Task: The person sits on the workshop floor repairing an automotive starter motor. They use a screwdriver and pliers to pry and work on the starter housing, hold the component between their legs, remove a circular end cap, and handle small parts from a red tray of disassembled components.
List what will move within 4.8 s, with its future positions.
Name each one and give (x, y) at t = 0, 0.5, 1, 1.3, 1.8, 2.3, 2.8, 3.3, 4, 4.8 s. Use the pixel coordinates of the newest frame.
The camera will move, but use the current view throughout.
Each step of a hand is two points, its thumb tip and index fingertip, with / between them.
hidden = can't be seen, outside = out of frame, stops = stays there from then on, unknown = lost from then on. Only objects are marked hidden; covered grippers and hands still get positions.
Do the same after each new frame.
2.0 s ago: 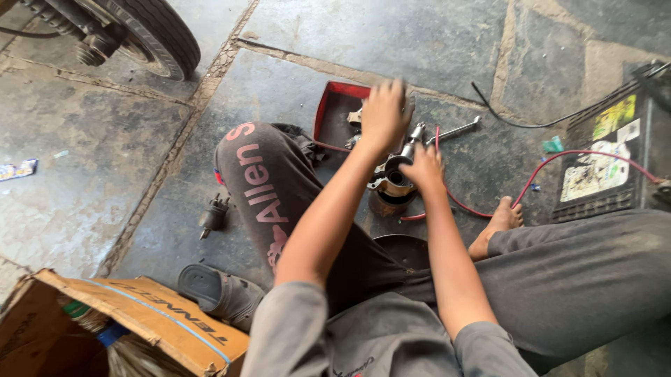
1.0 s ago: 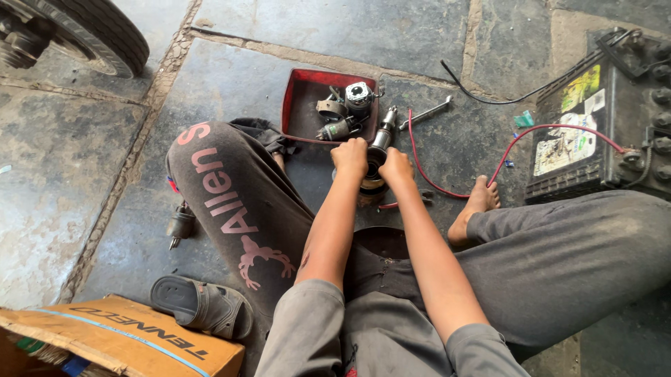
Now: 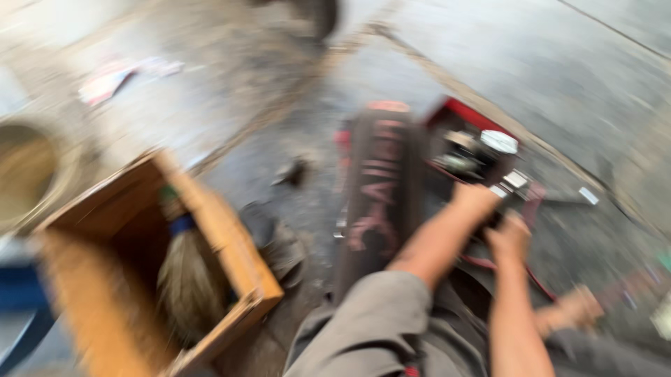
round metal starter housing: (489, 218) (479, 226) (467, 226) (466, 225) (466, 225) (466, 226) (468, 227) (467, 227) (467, 226) (481, 225)
left hand: (487, 204)/(488, 199) (483, 204)/(485, 202) (470, 203)/(472, 205) (467, 203)/(470, 203) (470, 201)/(471, 203) (465, 210)/(471, 205) (467, 206)/(470, 207) (468, 203)/(468, 205) (466, 206)/(469, 206) (485, 205)/(486, 206)
right hand: (485, 217)/(500, 209) (482, 216)/(488, 207) (485, 220)/(486, 207) (484, 220)/(486, 207) (476, 222)/(488, 207) (477, 220)/(488, 209) (478, 221)/(487, 203) (476, 223)/(485, 205) (479, 219)/(490, 209) (484, 217)/(509, 194)

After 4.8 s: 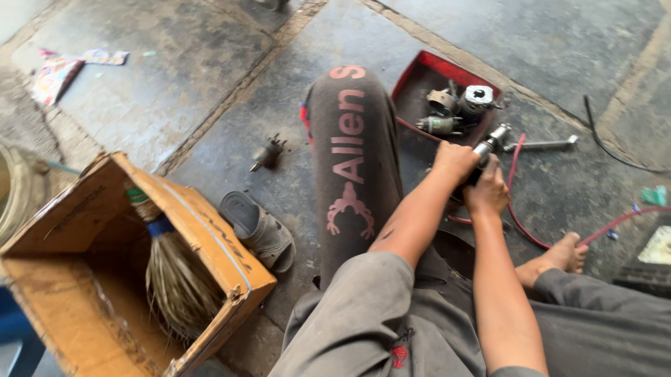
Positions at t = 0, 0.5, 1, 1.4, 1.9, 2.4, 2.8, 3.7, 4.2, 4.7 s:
red-handled pliers: (467, 219) (467, 219) (467, 219) (467, 219) (467, 219) (467, 219) (467, 219) (453, 216) (460, 231) (550, 205)
round metal starter housing: (469, 183) (466, 184) (455, 181) (451, 182) (457, 182) (445, 182) (449, 184) (449, 188) (446, 190) (443, 186)
left hand: (471, 163)/(472, 164) (469, 161)/(471, 162) (457, 157)/(464, 145) (448, 163)/(456, 142) (457, 162)/(471, 130) (465, 156)/(467, 142) (459, 203)/(469, 141) (493, 164)/(480, 140) (483, 164)/(478, 160) (487, 192)/(473, 167)
right hand: (470, 175)/(494, 149) (467, 170)/(489, 147) (473, 158)/(484, 153) (465, 175)/(480, 161) (469, 159)/(481, 157) (430, 243)/(479, 216) (456, 228)/(493, 195) (441, 237)/(463, 193) (450, 235)/(479, 197) (571, 177)/(570, 178)

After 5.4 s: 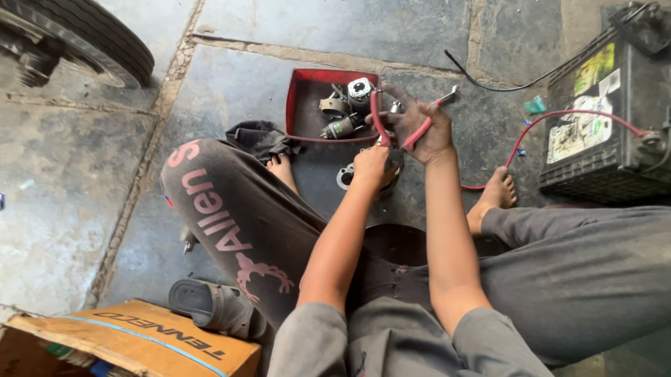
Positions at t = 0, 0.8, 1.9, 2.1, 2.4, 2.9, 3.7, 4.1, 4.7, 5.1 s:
red-handled pliers: (396, 134) (491, 107) (516, 111) (517, 112) (512, 111) (522, 110) (520, 107) (471, 107) stops
left hand: (399, 159)/(387, 143) (399, 172)/(389, 141) (389, 177)/(388, 143) (388, 178)/(387, 142) (391, 174)/(386, 139) (382, 151)/(386, 142) (374, 158)/(375, 149) stops
right hand: (432, 96)/(388, 82) (506, 74)/(520, 63) (550, 70)/(567, 52) (549, 72)/(568, 52) (540, 71)/(557, 48) (559, 70)/(582, 44) (557, 67)/(572, 49) (491, 61)/(492, 44) stops

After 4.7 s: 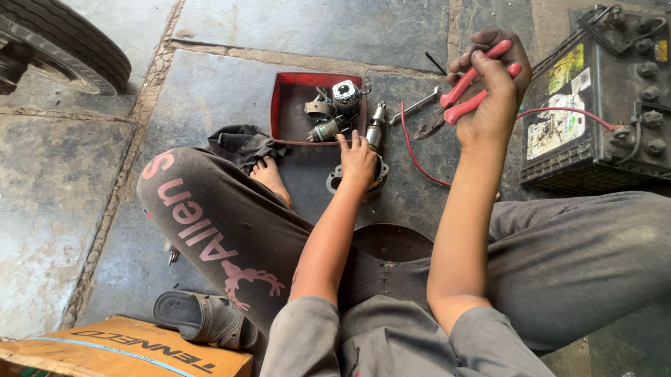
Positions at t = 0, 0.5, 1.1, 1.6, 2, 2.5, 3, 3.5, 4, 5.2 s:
red-handled pliers: (461, 97) (460, 97) (454, 98) (449, 97) (450, 97) (450, 97) (447, 97) (436, 98) (437, 98) (408, 104)
right hand: (481, 56)/(480, 39) (478, 55)/(481, 41) (469, 56)/(470, 44) (460, 58)/(461, 43) (462, 59)/(465, 44) (460, 59)/(465, 46) (455, 59)/(460, 45) (446, 56)/(447, 46) (443, 57)/(445, 46) (400, 71)/(402, 63)

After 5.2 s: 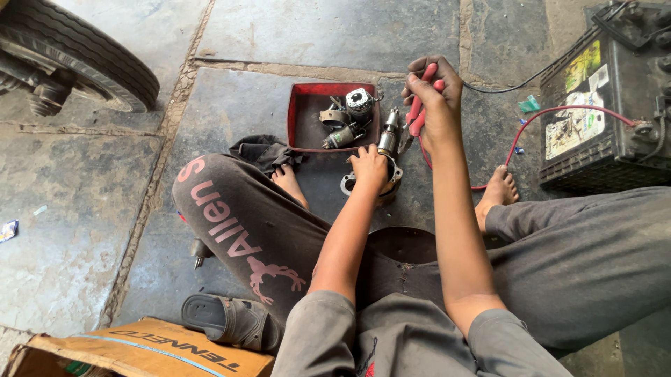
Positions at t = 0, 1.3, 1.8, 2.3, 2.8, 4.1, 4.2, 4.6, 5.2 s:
red-handled pliers: (419, 109) (429, 110) (444, 103) (444, 109) (440, 106) (435, 109) (436, 109) (438, 108) (447, 105)
left hand: (380, 167)/(379, 158) (394, 164)/(390, 153) (395, 165)/(392, 154) (393, 177)/(387, 160) (392, 168)/(387, 156) (384, 167)/(381, 158) (384, 168)/(382, 159) (390, 169)/(391, 163) (383, 163)/(375, 153)
right hand: (411, 77)/(412, 70) (426, 76)/(432, 67) (445, 70)/(450, 60) (444, 73)/(452, 63) (442, 72)/(448, 63) (436, 75)/(443, 65) (436, 74)/(445, 65) (433, 75)/(443, 66) (450, 71)/(459, 62)

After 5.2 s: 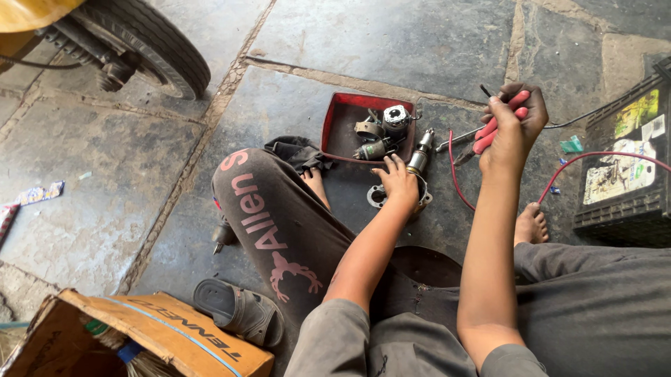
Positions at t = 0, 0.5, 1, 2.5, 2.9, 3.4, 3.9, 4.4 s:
red-handled pliers: (488, 133) (482, 134) (483, 133) (487, 133) (488, 134) (488, 134) (463, 142) (436, 158)
left hand: (411, 181)/(404, 171) (413, 190)/(412, 177) (411, 185)/(405, 171) (408, 181)/(405, 171) (412, 183)/(409, 173) (416, 183)/(414, 173) (418, 183)/(418, 176) (414, 193)/(412, 180)
right hand: (496, 100)/(506, 92) (488, 101)/(499, 93) (490, 100)/(501, 92) (496, 100)/(507, 93) (495, 101)/(507, 93) (495, 100)/(506, 93) (484, 89)/(472, 97) (424, 125)/(426, 130)

